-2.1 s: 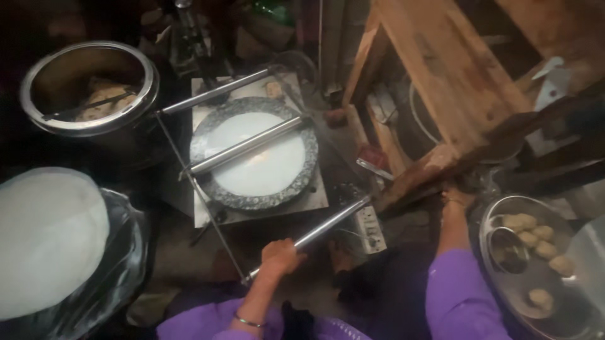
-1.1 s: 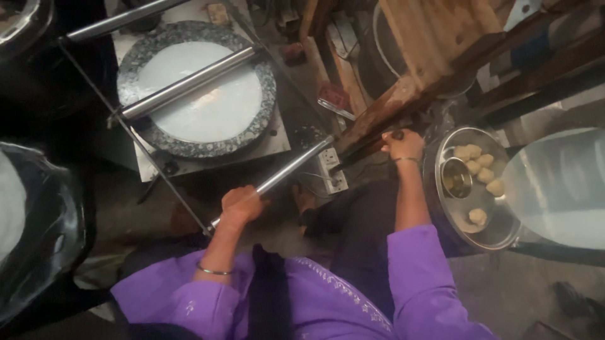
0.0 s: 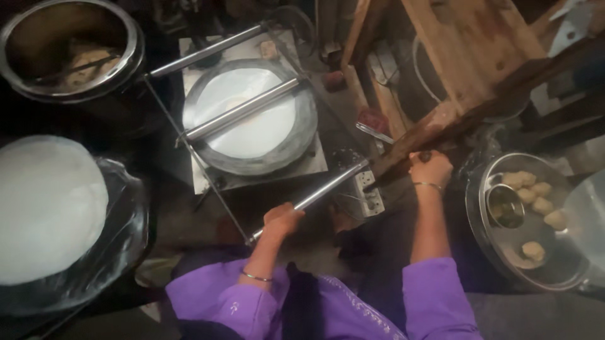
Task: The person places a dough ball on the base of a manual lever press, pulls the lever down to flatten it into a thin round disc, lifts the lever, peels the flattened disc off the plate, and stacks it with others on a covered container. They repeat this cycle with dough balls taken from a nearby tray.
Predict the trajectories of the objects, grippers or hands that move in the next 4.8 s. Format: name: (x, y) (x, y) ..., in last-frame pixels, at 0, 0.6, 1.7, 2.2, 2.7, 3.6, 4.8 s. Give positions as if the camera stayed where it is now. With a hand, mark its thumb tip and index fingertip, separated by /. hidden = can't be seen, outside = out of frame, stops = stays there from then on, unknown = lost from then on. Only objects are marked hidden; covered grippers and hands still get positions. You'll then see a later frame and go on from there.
right hand: (411, 154)/(416, 158) (410, 154)/(413, 156) (428, 162)/(430, 164) (432, 165)/(434, 164) (434, 165)/(436, 164) (441, 147)/(443, 147) (446, 138)/(492, 139)

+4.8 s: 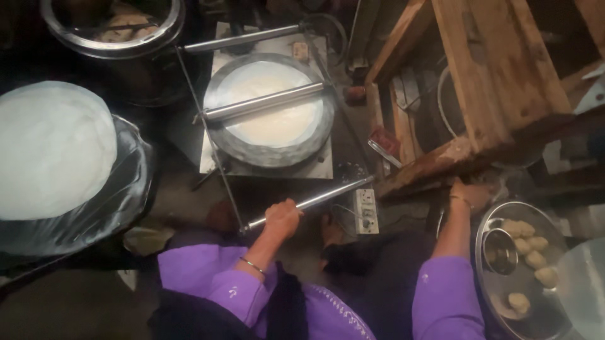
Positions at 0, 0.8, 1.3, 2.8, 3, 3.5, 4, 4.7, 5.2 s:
left hand: (304, 212)/(291, 210) (307, 214)/(295, 212) (212, 170)/(205, 169) (210, 155)/(211, 152) (207, 155)/(211, 151) (207, 155)/(210, 152) (211, 141)/(204, 135) (244, 127)/(237, 117) (246, 127)/(239, 118)
right hand: (454, 173)/(497, 184) (324, 207)/(323, 195) (329, 198)/(325, 190) (331, 194)/(327, 187) (330, 193)/(329, 188) (332, 193)/(329, 188) (324, 161)/(324, 158) (316, 104)/(327, 109) (320, 107)/(328, 112)

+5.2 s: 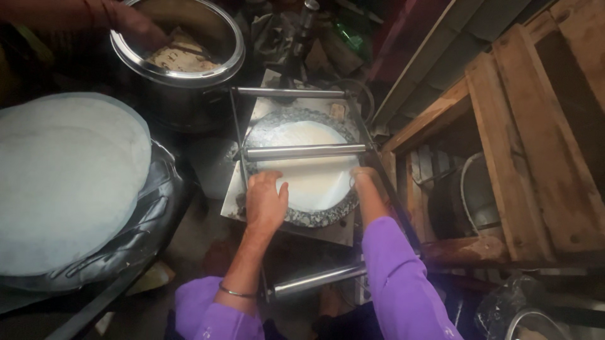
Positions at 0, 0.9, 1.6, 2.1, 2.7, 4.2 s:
round translucent plastic sheet: (305, 167) (309, 185) (306, 193) (324, 188) (297, 202) (325, 198)
round translucent plastic sheet: hidden hidden (334, 189) (382, 200) (360, 83) (76, 169)
flattened dough disc: (310, 168) (311, 180) (308, 185) (380, 184) (351, 57) (81, 166)
left hand: (286, 184)/(280, 174) (325, 221)/(316, 203) (323, 203)/(320, 206) (300, 173)/(302, 181) (268, 183)/(271, 183) (292, 184)/(272, 181)
right hand: (348, 171)/(354, 177) (349, 197)/(351, 197) (344, 192)/(346, 190) (405, 190)/(409, 178) (374, 60)/(375, 52) (362, 202)/(358, 194)

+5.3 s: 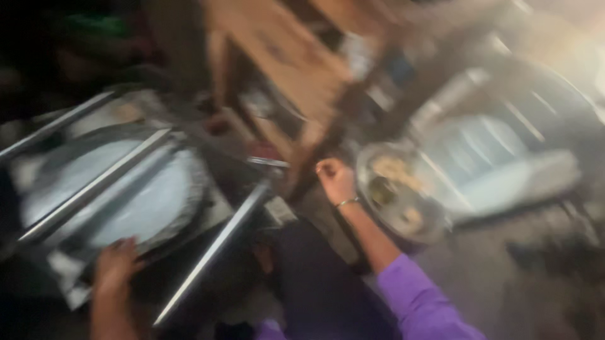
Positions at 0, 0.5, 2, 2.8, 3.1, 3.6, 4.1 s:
round translucent plastic sheet: (109, 196) (123, 190) stops
round translucent plastic sheet: (473, 162) (480, 166) (249, 197) outside outside outside (33, 249)
left hand: (137, 245)/(133, 232) (160, 219)/(148, 221) (193, 237)/(179, 230) (63, 291)/(55, 286) (50, 301)/(42, 294) (58, 297)/(48, 290) (80, 275)/(80, 271)
right hand: (318, 170)/(320, 168) (435, 203)/(447, 199) (358, 183)/(363, 191) (281, 128)/(265, 146) (128, 198)/(136, 183) (130, 187)/(137, 156) (161, 180)/(153, 172)

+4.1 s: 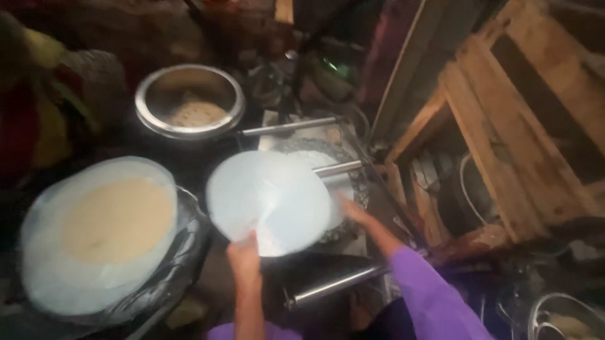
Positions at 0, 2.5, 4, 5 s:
round translucent plastic sheet: (268, 202) (250, 207) (241, 209) (240, 208)
small dough ball: hidden outside (310, 189) (311, 184)
left hand: (255, 231)/(254, 228) (213, 232)/(210, 225) (223, 232)/(218, 222) (222, 230)/(219, 221)
right hand: (331, 198)/(327, 188) outside/(600, 319) (297, 198)/(301, 181) (292, 191)/(301, 175)

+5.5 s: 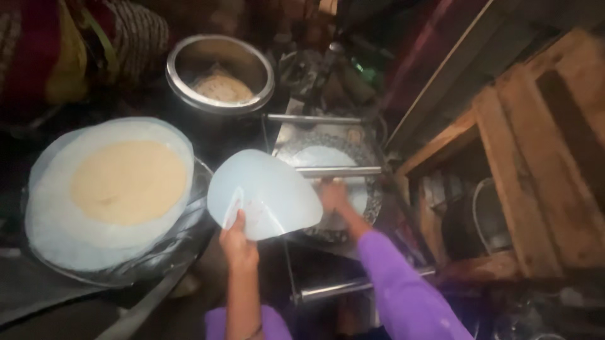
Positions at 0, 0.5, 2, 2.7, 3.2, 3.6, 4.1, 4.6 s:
round translucent plastic sheet: (263, 194) (266, 196) (333, 227) (353, 212) (327, 193) (324, 188) stops
left hand: (241, 212)/(238, 201) (245, 214)/(242, 203) (309, 211)/(312, 207) (289, 210)/(291, 201) (288, 209)/(289, 202) (291, 214)/(294, 208) (288, 214)/(294, 207) (295, 218)/(297, 210)
right hand: (308, 193)/(315, 180) (320, 189)/(329, 179) (365, 254)/(369, 236) (372, 229)/(369, 217) (338, 202)/(339, 204) (341, 208)/(347, 200) (305, 196)/(320, 173) (307, 194)/(314, 180)

